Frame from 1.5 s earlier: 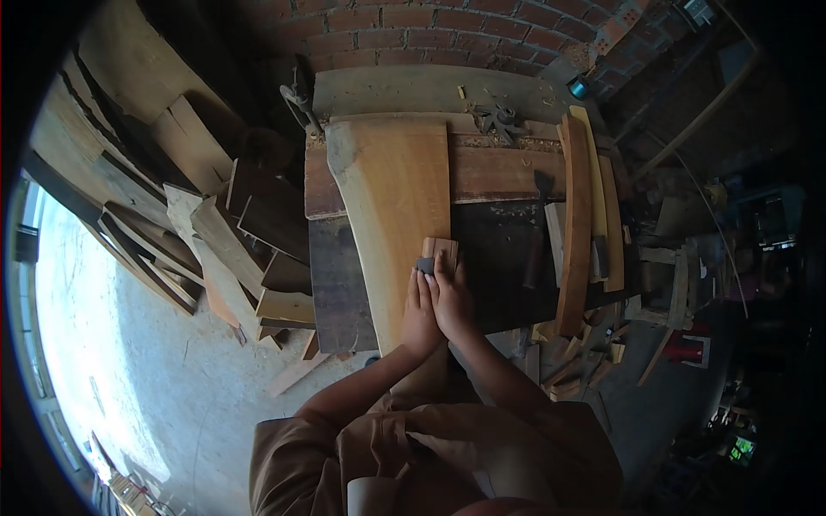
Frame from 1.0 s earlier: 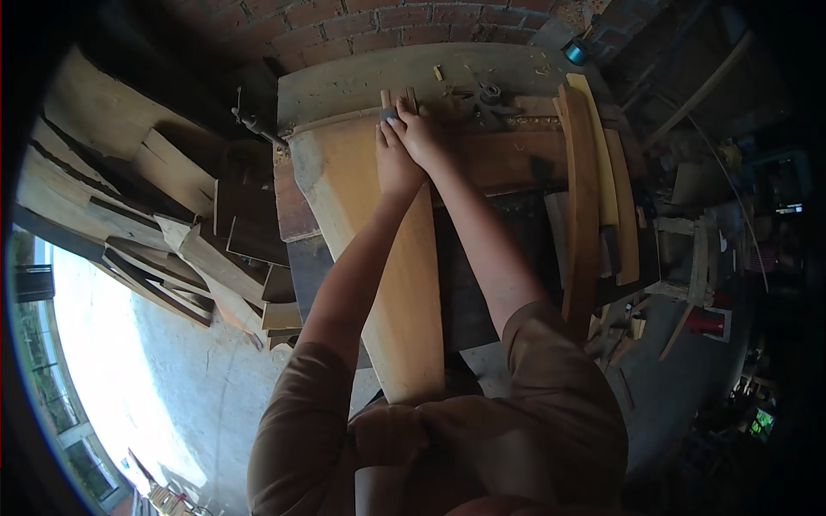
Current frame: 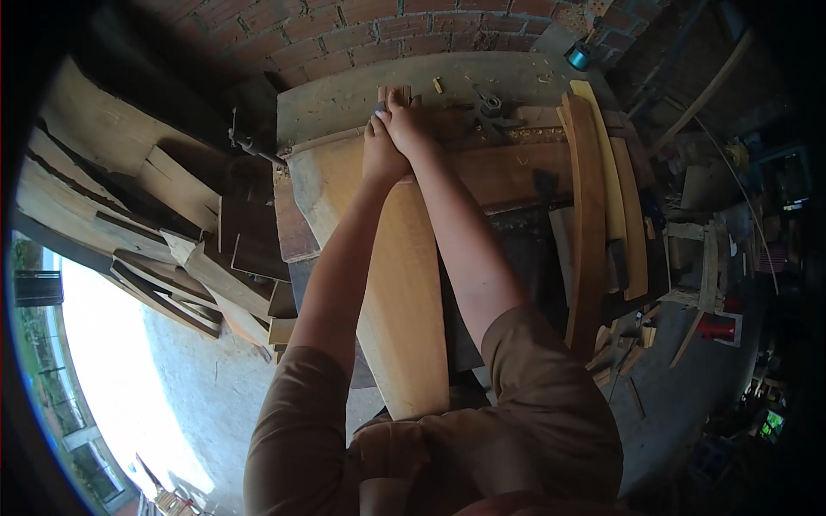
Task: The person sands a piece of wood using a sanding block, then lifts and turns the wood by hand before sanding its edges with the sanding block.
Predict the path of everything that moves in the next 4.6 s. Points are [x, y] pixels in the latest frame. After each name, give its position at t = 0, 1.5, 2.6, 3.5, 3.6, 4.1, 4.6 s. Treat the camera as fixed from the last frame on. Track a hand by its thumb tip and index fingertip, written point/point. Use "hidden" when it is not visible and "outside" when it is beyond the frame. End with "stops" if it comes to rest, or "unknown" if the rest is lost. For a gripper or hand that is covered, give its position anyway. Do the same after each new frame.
wooden sanding block with grey sandpaper: [394, 110] [387, 325] [359, 308] [363, 349] [356, 326] [303, 160] [376, 343]
left hand: [417, 138]/[370, 115] [414, 361]/[376, 335] [393, 353]/[346, 319] [396, 388]/[353, 361] [392, 366]/[346, 337] [331, 189]/[285, 174] [411, 379]/[366, 354]
right hand: [379, 112]/[393, 93] [376, 336]/[379, 313] [347, 319]/[349, 290] [355, 365]/[355, 338] [347, 341]/[345, 314] [295, 167]/[293, 143] [368, 359]/[365, 332]

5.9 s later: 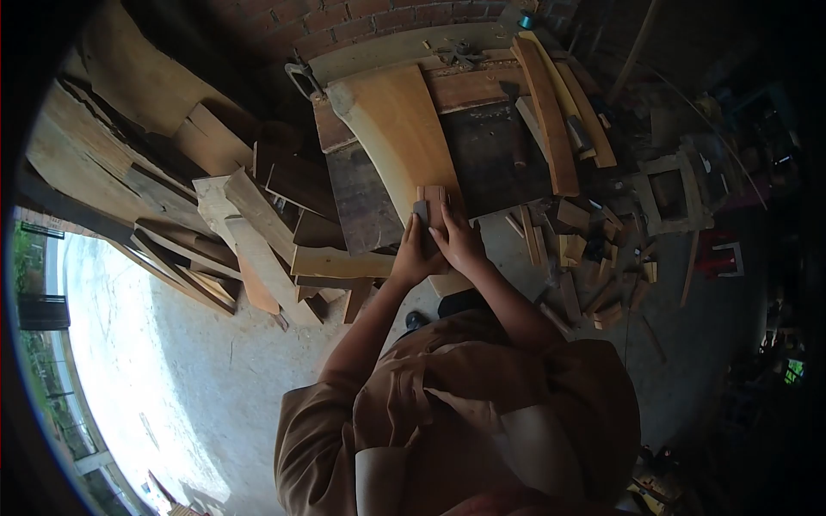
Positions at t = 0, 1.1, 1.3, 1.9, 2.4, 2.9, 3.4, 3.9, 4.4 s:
wooden sanding block with grey sandpaper: [431, 214] [474, 203] [469, 204] [421, 82] [431, 105] [437, 125] [437, 118] [459, 178] [454, 173]
left hand: [443, 252]/[412, 213] [397, 175]/[378, 167] [404, 152]/[378, 138] [408, 154]/[384, 138] [407, 153]/[384, 138] [409, 152]/[383, 138] [410, 150]/[384, 136] [409, 148]/[384, 135] [513, 159]/[594, 169]
right hand: [432, 232]/[447, 201] [465, 222]/[475, 186] [463, 222]/[472, 187] [412, 94]/[425, 68] [425, 118]/[433, 90] [429, 137]/[437, 106] [432, 128]/[439, 105] [451, 193]/[455, 164] [446, 191]/[452, 163]

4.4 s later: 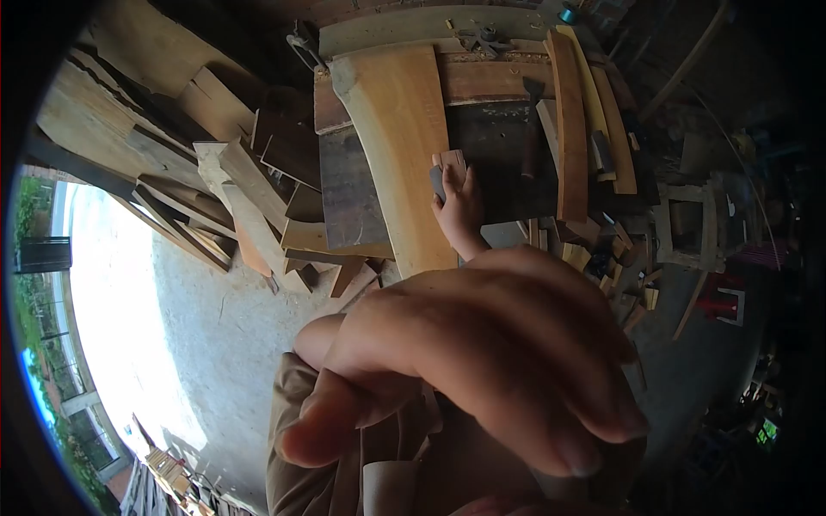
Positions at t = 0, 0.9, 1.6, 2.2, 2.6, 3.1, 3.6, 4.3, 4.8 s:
wooden sanding block with grey sandpaper: [449, 178] [449, 177] [449, 177] [448, 136] [432, 59] [454, 183] [431, 44] [448, 186] [428, 43]
left hand: [329, 398]/[500, 399] outside [285, 385]/[475, 381] [402, 125]/[374, 108] unknown
right hand: [437, 196]/[448, 166] [436, 194]/[447, 165] [437, 196]/[450, 166] [437, 146]/[449, 119] [421, 64]/[433, 44] [445, 204]/[456, 171] [420, 50]/[430, 31] [443, 204]/[450, 170] [420, 45]/[430, 27]

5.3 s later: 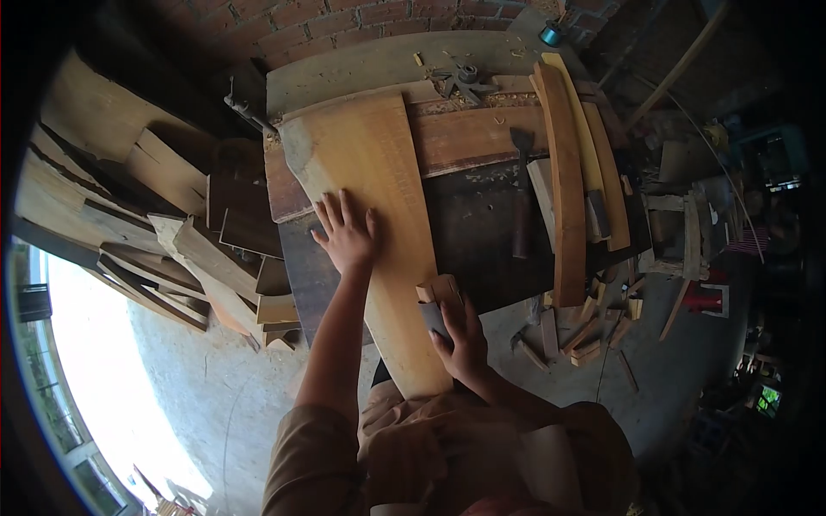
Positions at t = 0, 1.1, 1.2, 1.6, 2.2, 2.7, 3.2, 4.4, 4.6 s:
wooden sanding block with grey sandpaper: [443, 312] [429, 232] [426, 182] [431, 281] [416, 124] [444, 287] [418, 159] [356, 309] [355, 314]
right hand: [434, 330]/[444, 297] [416, 251]/[430, 217] [411, 191]/[430, 161] [422, 305]/[433, 273] [405, 131]/[421, 107] [437, 311]/[450, 277] [407, 176]/[425, 144] [379, 319]/[379, 288] [400, 292]/[403, 262]

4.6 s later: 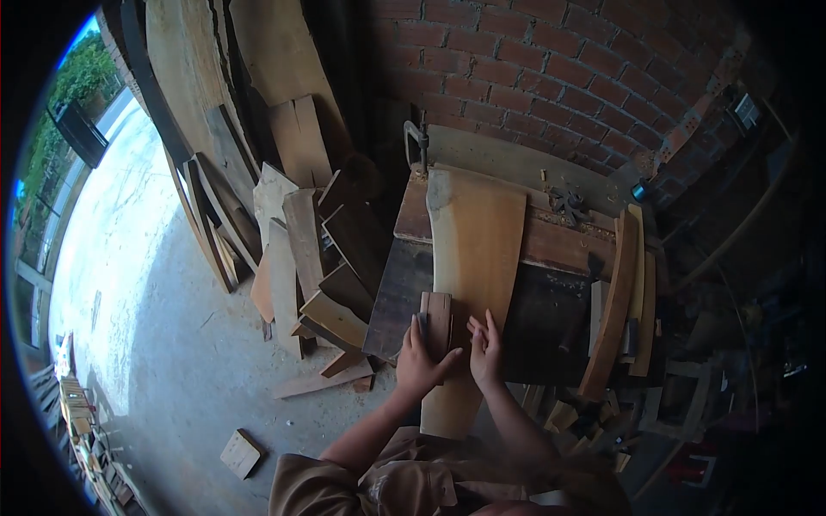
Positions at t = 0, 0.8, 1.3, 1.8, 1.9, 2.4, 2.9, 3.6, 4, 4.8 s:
wooden sanding block with grey sandpaper: [435, 329] [445, 250] [429, 273] [441, 226] [434, 195] [439, 315] [424, 200] [434, 219] [428, 235] [421, 207]
left hand: [455, 349]/[410, 319] [463, 269]/[447, 240] [448, 292]/[429, 264] [456, 243]/[442, 217] [454, 210]/[438, 188] [453, 341]/[441, 309] [440, 217]/[422, 193] [448, 238]/[432, 212] [442, 253]/[427, 227] [437, 224]/[422, 202]
right hand: [477, 329]/[487, 310] [473, 289]/[488, 266] [475, 285]/[491, 265] [477, 285]/[489, 265] [478, 284]/[490, 265] stops

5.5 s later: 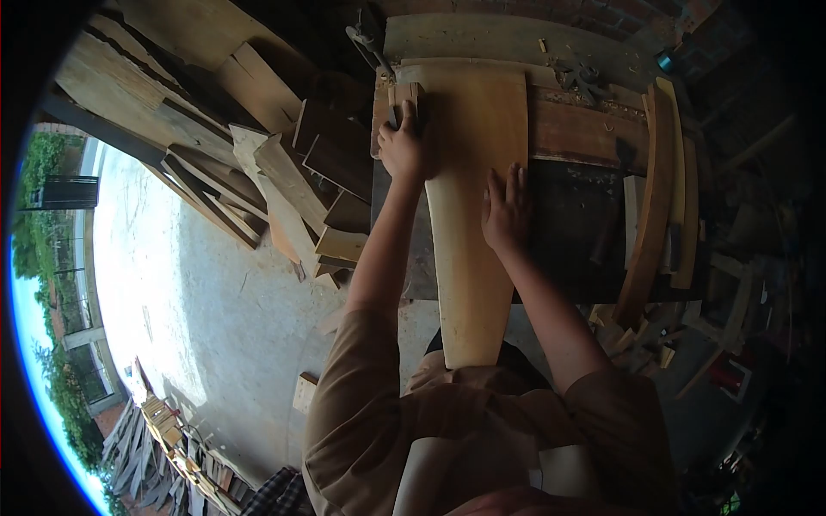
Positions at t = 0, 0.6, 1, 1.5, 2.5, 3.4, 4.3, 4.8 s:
wooden sanding block with grey sandpaper: [405, 114] [436, 301] [422, 140] [434, 288] [578, 257] [581, 270] stops
wide tapered light wooden plank: [472, 196] [472, 196] [472, 196] [472, 196] [472, 196] [473, 196] [495, 219] [496, 235]
left hand: [429, 127]/[406, 101] [452, 321]/[441, 292] [449, 147]/[428, 122] [452, 300]/[438, 270] [582, 259]/[566, 211] [442, 324]/[452, 330] [360, 359]/[448, 369] [343, 360]/[424, 356]
right hand: [487, 192]/[493, 170] [497, 195]/[499, 170] [499, 197]/[499, 171] [493, 188]/[506, 162] [550, 328]/[569, 303] [499, 317]/[501, 336] [616, 385]/[615, 311] [627, 390]/[640, 300]

